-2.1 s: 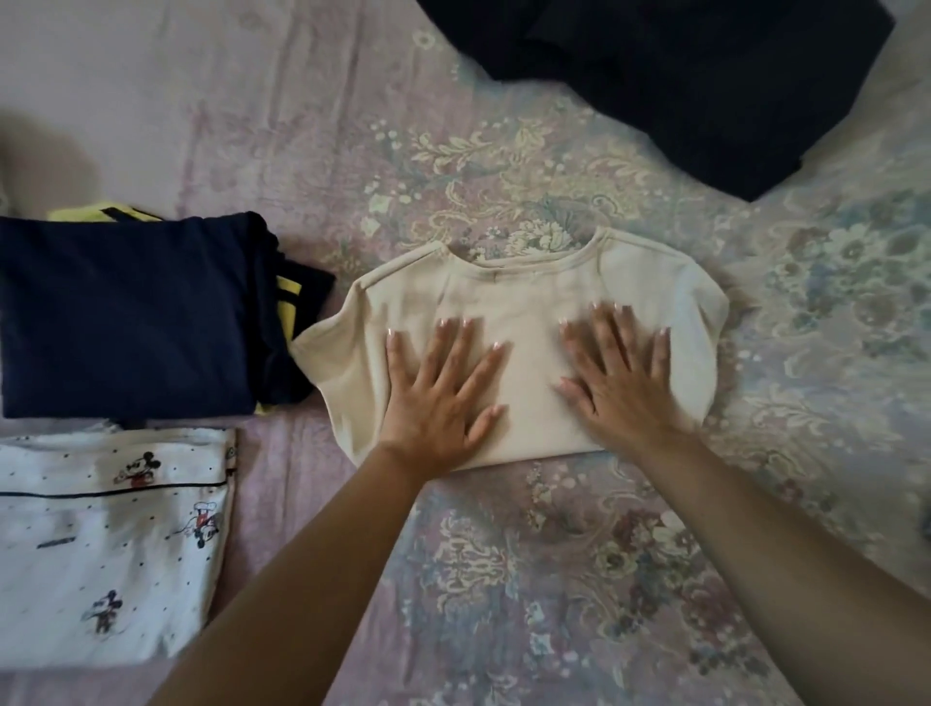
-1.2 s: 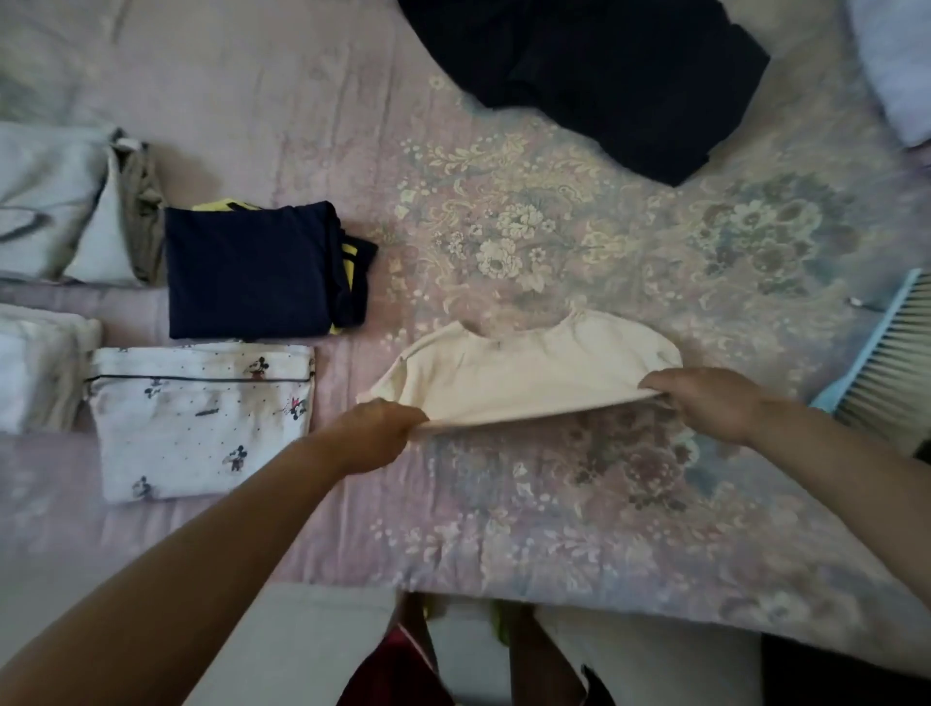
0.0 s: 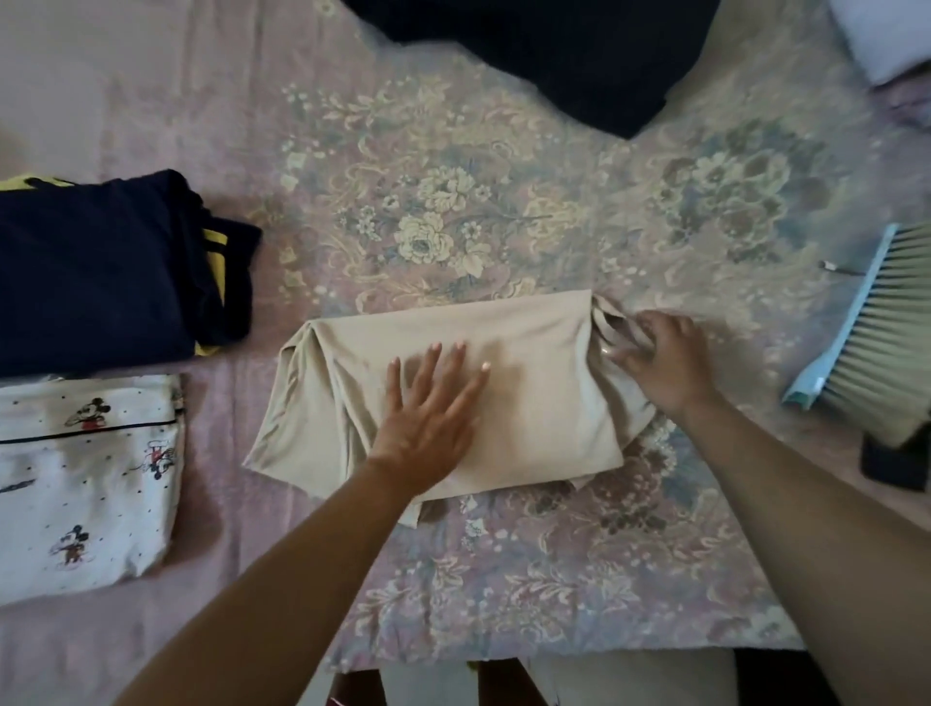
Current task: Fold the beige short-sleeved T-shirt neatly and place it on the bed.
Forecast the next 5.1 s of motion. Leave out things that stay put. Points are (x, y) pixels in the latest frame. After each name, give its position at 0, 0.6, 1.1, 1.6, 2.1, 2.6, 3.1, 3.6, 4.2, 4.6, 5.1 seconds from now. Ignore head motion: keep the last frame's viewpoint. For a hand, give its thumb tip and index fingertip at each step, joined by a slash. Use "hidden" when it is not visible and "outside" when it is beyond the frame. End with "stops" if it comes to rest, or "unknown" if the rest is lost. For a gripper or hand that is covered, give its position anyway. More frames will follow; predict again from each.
beige short-sleeved T-shirt: (458, 396) (457, 399) (412, 393) (419, 395) (466, 391) (489, 389) (494, 391) (520, 391) (532, 387) (515, 389) (522, 396)
left hand: (472, 417)/(477, 367) (608, 372)/(602, 358) (550, 334)/(531, 336) (494, 349)/(482, 322) (287, 417)/(251, 403) (404, 400)/(409, 404) (367, 382)/(345, 376) (521, 349)/(478, 296) (573, 389)/(588, 349) (557, 390)/(562, 349) (540, 357)/(548, 354)
right hand: (617, 354)/(638, 334) (647, 351)/(657, 360) (553, 458)/(560, 406) (545, 442)/(557, 396) (368, 476)/(373, 430) (438, 423)/(438, 392) (407, 419)/(411, 416) (515, 440)/(515, 427) (598, 409)/(602, 423) (575, 405)/(603, 377) (565, 409)/(558, 383)

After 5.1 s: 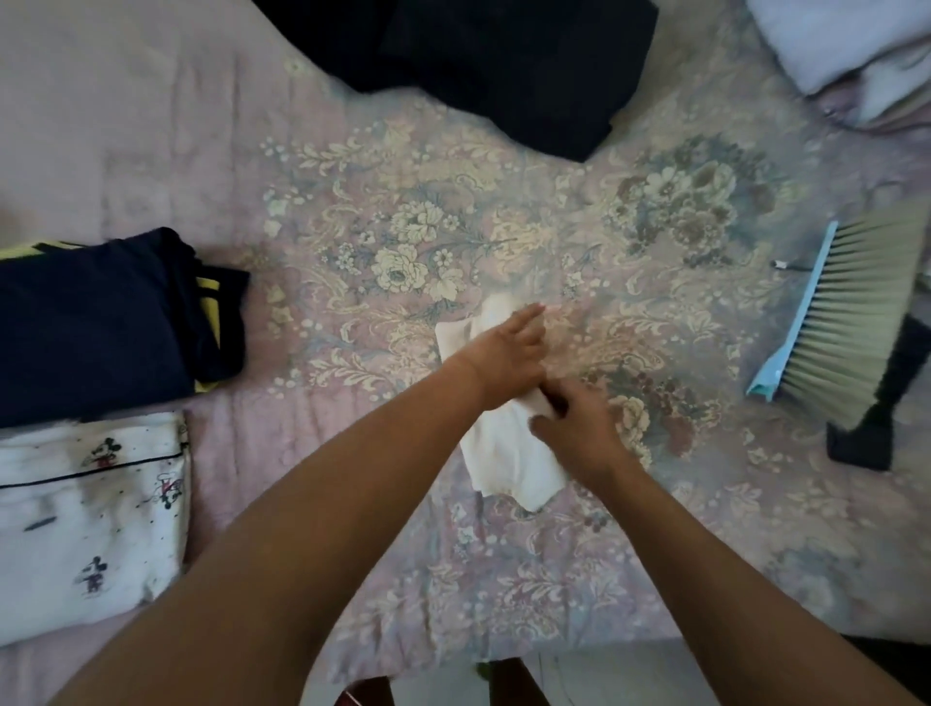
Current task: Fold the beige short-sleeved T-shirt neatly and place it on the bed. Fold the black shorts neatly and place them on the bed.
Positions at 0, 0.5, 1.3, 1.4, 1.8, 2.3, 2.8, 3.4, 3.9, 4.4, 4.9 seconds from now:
beige short-sleeved T-shirt: (503, 408) (273, 460) (96, 520) (84, 531) (51, 525) stops
black drawstring shorts: (473, 55) (473, 55) (473, 55) (473, 55) (473, 55) (473, 55) outside (465, 200) (423, 286) (433, 303) (360, 149)
left hand: (511, 370)/(520, 367) (74, 515)/(94, 477) (61, 607)/(42, 535) (86, 555)/(72, 486) (276, 316)/(272, 268) (384, 153)/(358, 114) (380, 154)/(360, 122) (434, 264)/(468, 243) (423, 357)/(442, 314) (410, 333)/(411, 273) (383, 171)/(359, 107)
right hand: (536, 417)/(528, 394) (179, 512)/(193, 478) (112, 598)/(87, 534) (124, 546)/(100, 486) (295, 315)/(298, 270) (478, 95)/(476, 39) (517, 98)/(498, 75) (505, 430)/(490, 423) (500, 290)/(486, 256) (505, 313)/(494, 253) (547, 151)/(488, 68)

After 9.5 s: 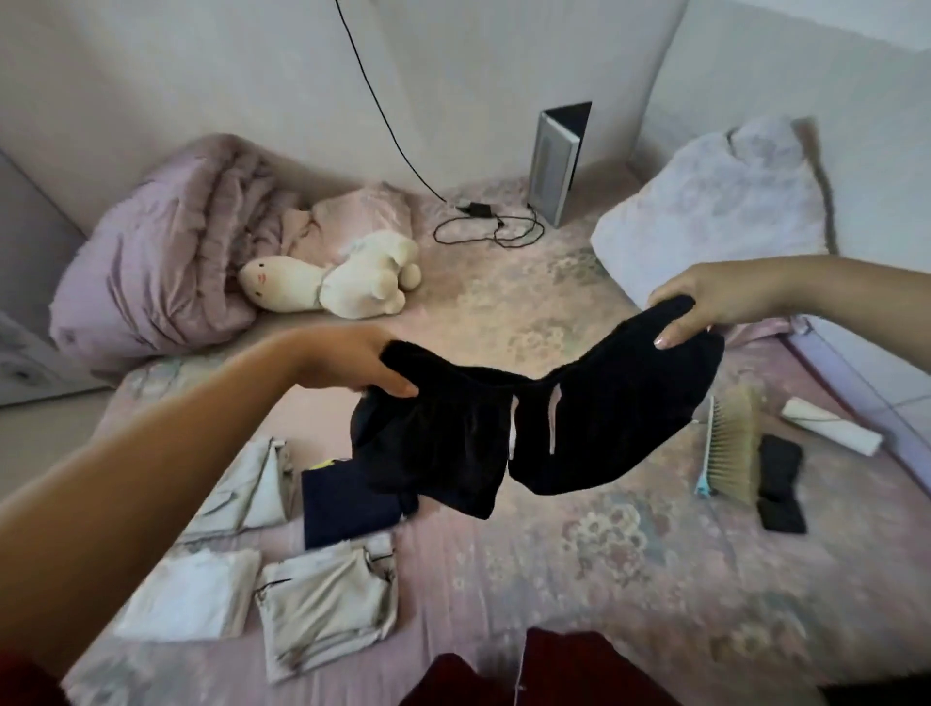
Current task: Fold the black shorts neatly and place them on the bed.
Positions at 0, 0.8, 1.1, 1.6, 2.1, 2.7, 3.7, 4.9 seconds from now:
black drawstring shorts: (524, 422) (542, 498) (529, 471) (521, 441) (521, 441) (521, 437) (520, 439) (522, 447)
left hand: (414, 402)/(418, 396) (475, 430)/(474, 426) (465, 404)/(459, 405) (497, 409)/(491, 392) (525, 506)/(515, 466) (492, 490)/(497, 483) (512, 470)/(511, 461) (439, 474)/(415, 460)
right hand: (660, 357)/(657, 346) (579, 408)/(583, 393) (558, 387)/(565, 381) (526, 404)/(523, 386) (541, 497)/(533, 468) (571, 476)/(574, 481) (517, 498)/(531, 472) (528, 505)/(533, 491)

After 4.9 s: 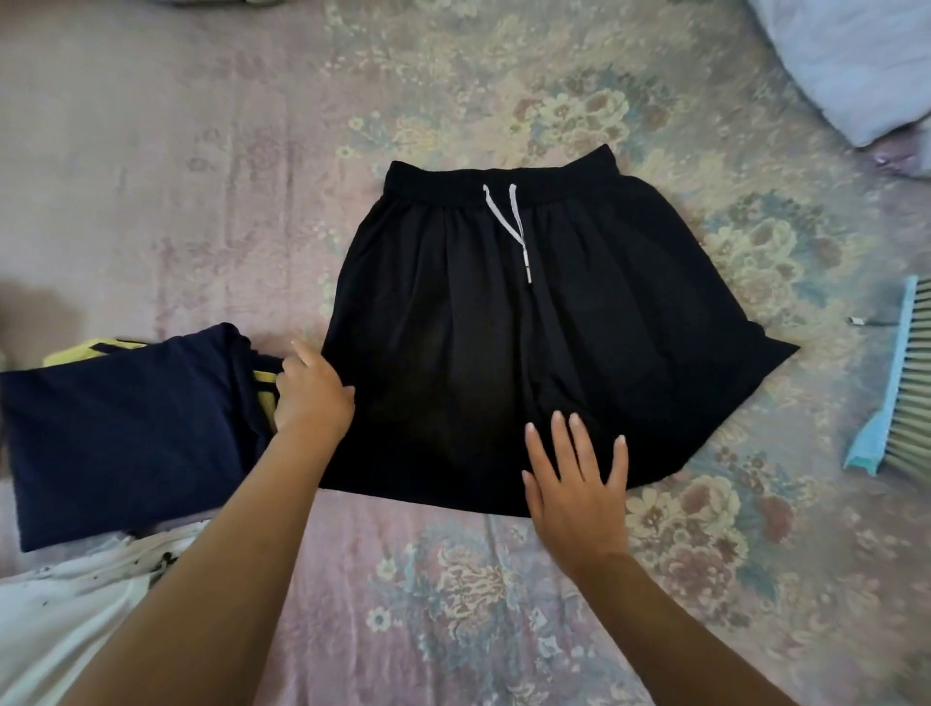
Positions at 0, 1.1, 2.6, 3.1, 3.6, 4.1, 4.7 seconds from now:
black drawstring shorts: (527, 338) (609, 292) (627, 319) (626, 322) (623, 320) (632, 321) (642, 309)
left hand: (347, 386)/(293, 351) (759, 303)/(698, 260) (730, 322)/(709, 289) (754, 335)/(717, 289) (754, 342)/(712, 298) (754, 329)/(719, 294) (788, 319)/(753, 300)
right hand: (532, 469)/(541, 431) (774, 363)/(764, 334) (793, 381)/(820, 370) (799, 382)/(789, 350) (808, 407)/(797, 381) (827, 405)/(815, 383) (795, 365)/(791, 357)

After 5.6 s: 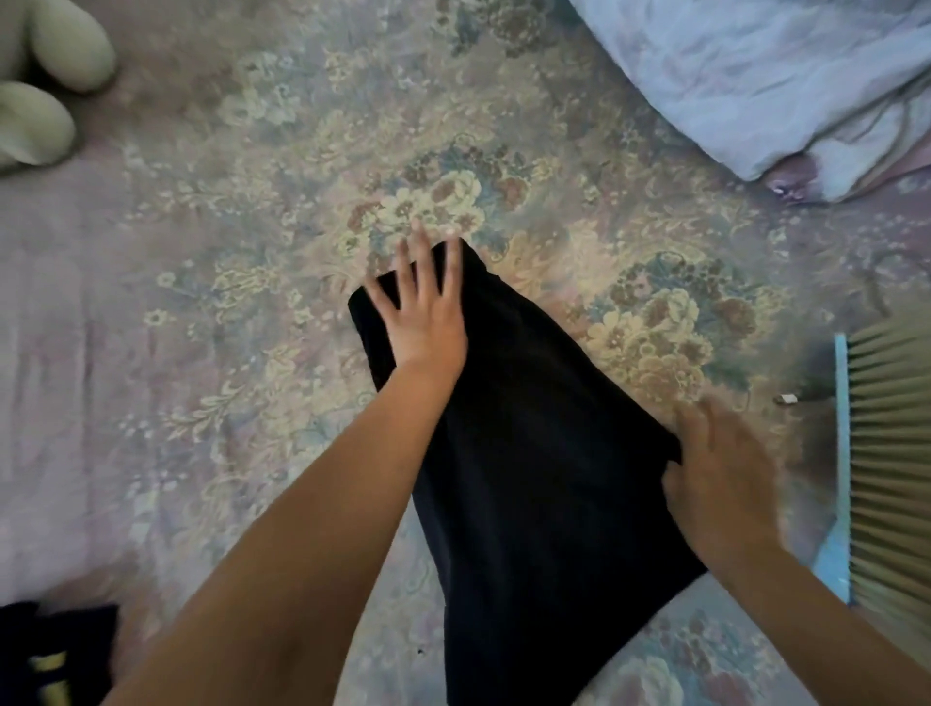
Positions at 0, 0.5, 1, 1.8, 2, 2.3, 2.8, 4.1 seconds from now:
black drawstring shorts: (527, 473) (517, 464) (520, 457) (523, 460) (525, 452) (525, 444) (497, 515) (464, 530)
left hand: (449, 305)/(440, 235) (490, 362)/(485, 303) (435, 624)/(486, 575) (479, 619)/(524, 569) (504, 641)/(519, 571) (520, 621)/(518, 577) (433, 691)/(448, 661) (376, 604)/(348, 561)
right hand: (669, 463)/(684, 419) (597, 457)/(600, 406) outside/(493, 650) (576, 623)/(621, 607) (587, 637)/(567, 607) (565, 681)/(564, 599) outside/(634, 629) (557, 616)/(574, 541)

